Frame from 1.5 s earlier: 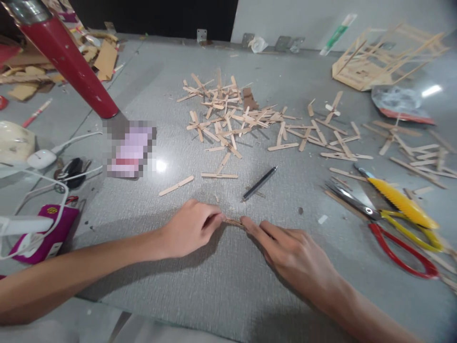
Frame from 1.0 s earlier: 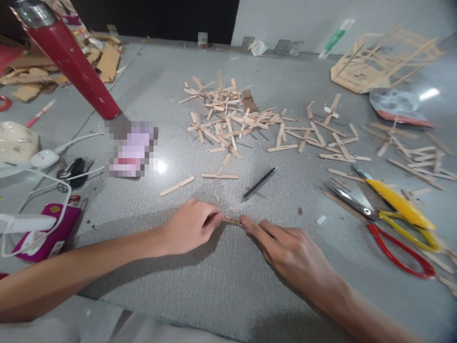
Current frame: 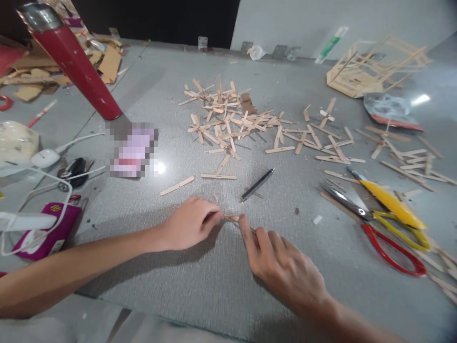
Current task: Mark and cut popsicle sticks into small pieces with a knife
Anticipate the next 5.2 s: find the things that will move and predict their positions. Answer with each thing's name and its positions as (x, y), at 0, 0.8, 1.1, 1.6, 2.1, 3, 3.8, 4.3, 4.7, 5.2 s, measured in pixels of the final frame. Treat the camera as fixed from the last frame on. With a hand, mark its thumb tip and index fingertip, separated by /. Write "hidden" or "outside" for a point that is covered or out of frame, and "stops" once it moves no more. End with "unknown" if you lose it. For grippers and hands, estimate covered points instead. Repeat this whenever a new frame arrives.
right hand: (262, 236)/(246, 219) (267, 233)/(241, 219) (263, 230)/(240, 218) (268, 230)/(243, 223) (259, 234)/(240, 222) (265, 231)/(240, 218) (264, 235)/(241, 224) (266, 230)/(239, 215) (255, 229)/(243, 234) (263, 227)/(238, 215)

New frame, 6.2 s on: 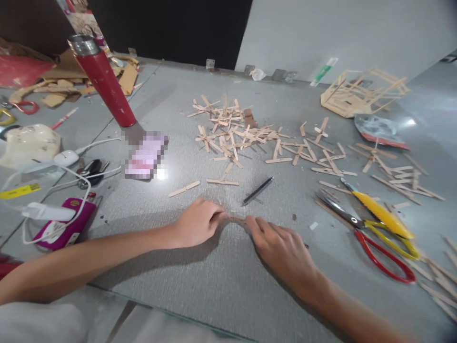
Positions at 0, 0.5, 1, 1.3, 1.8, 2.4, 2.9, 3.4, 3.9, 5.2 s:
slim yellow and metal craft knife: (261, 230) (263, 234) (263, 234) (265, 237) (263, 240) (264, 241) (264, 236) (264, 231) (258, 230) (260, 226)
left hand: (223, 215)/(213, 229) (223, 215)/(213, 230) (223, 214)/(215, 230) (225, 215)/(217, 232) (226, 218)/(219, 230) (227, 220)/(218, 232) (224, 213)/(216, 228) (223, 216)/(228, 220) (225, 213)/(223, 225) (221, 210)/(217, 226)
right hand: (264, 228)/(251, 231) (260, 228)/(252, 232) (261, 228)/(253, 233) (261, 228)/(255, 237) (261, 227)/(256, 237) (263, 228)/(255, 239) (262, 229)/(253, 235) (261, 226)/(248, 221) (261, 228)/(243, 218) (257, 224)/(247, 218)

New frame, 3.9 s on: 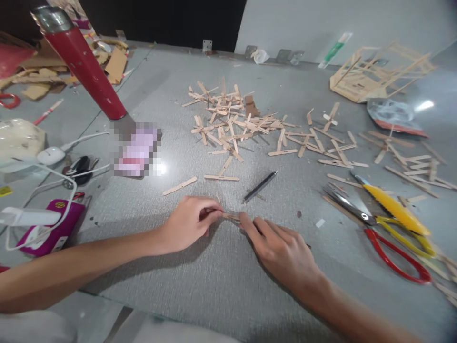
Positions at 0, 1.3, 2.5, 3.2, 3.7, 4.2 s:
slim yellow and metal craft knife: (260, 230) (262, 225) (253, 224) (252, 224) (251, 212) (254, 210)
left hand: (224, 211)/(222, 224) (219, 208)/(215, 225) (221, 209)/(208, 228) (218, 208)/(207, 228) (216, 210)/(208, 229) (213, 211)/(206, 226)
right hand: (263, 227)/(243, 216) (258, 224)/(247, 216) (257, 228)/(239, 214) (260, 227)/(237, 213) (261, 221)/(237, 219) (239, 211)/(235, 218)

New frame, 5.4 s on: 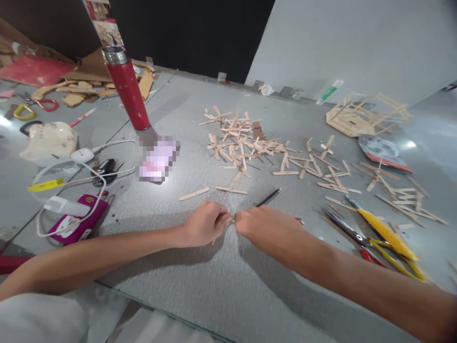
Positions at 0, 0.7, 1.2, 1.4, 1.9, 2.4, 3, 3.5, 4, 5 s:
wooden popsicle stick: (231, 220) (231, 218) (238, 213) (237, 216) (242, 219) (245, 219) (235, 211) (236, 209) (238, 214) (241, 210)
slim yellow and metal craft knife: (261, 221) (260, 225) (257, 225) (262, 233) (271, 235) (274, 234) (261, 231) (261, 234) (260, 238) (281, 250)
left hand: (225, 218)/(219, 231) (226, 218)/(218, 232) (232, 216)/(232, 221) (226, 218)/(228, 221) (228, 226)/(230, 230) (232, 227)/(232, 231) (225, 222)/(230, 221) (226, 221)/(229, 222) (227, 223)/(232, 223) (234, 212)/(234, 225)
right hand: (252, 223)/(247, 233) (257, 227)/(246, 236) (253, 226)/(248, 224) (240, 228)/(249, 243) (252, 228)/(269, 246) (254, 231)/(272, 246) (243, 218)/(253, 236) (246, 215)/(251, 237) (249, 215)/(255, 239) (255, 221)/(253, 237)

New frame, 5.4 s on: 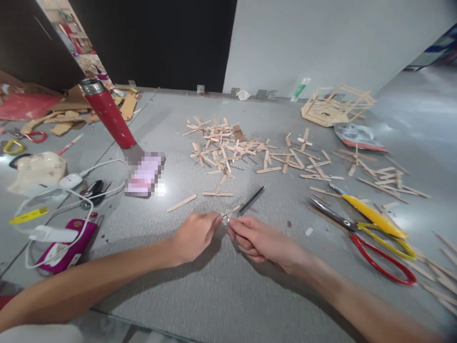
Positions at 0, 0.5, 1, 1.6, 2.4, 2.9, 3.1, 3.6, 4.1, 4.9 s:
wooden popsicle stick: (225, 214) (224, 214) (224, 214) (223, 214) (219, 207) (223, 226) stops
slim yellow and metal craft knife: (250, 234) (246, 234) (250, 230) (253, 230) (277, 208) (258, 230) (253, 229) (257, 231) (256, 230) (265, 241)
left hand: (219, 217)/(216, 232) (219, 216)/(213, 231) (218, 219)/(216, 229) (218, 218)/(215, 231) (213, 209)/(216, 225) (214, 226)/(210, 240) (216, 226)/(207, 240) stops
right hand: (223, 218)/(233, 238) (221, 217)/(234, 236) (225, 220)/(244, 235) (234, 218)/(252, 235) (263, 191)/(269, 206) (254, 226)/(238, 225) (254, 230)/(236, 228) (253, 231)/(239, 227) (255, 231)/(239, 228) (260, 237)/(251, 244)

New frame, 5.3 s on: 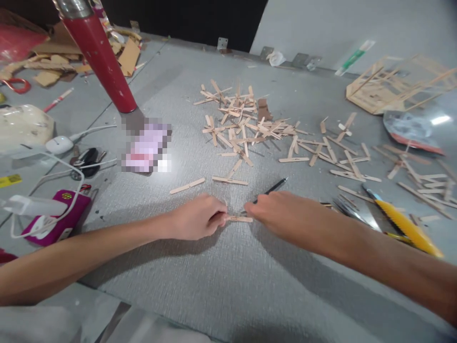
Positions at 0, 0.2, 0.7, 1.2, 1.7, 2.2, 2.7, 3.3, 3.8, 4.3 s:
slim yellow and metal craft knife: (275, 210) (277, 229) (278, 220) (294, 217) (287, 234) (283, 237) (279, 233) stops
left hand: (219, 219)/(217, 232) (221, 218)/(217, 232) (219, 219)/(216, 233) (227, 218)/(216, 234) (225, 218)/(217, 234) (227, 218)/(216, 232) (228, 218)/(216, 233) (227, 219)/(217, 233) stops
right hand: (270, 214)/(265, 229) (275, 227)/(258, 229) (270, 218)/(258, 219) (291, 222)/(267, 213) (276, 227)/(258, 207) (278, 234)/(264, 233) (283, 232)/(266, 235) (286, 232)/(266, 230) (273, 228)/(263, 229) (273, 228)/(264, 229)

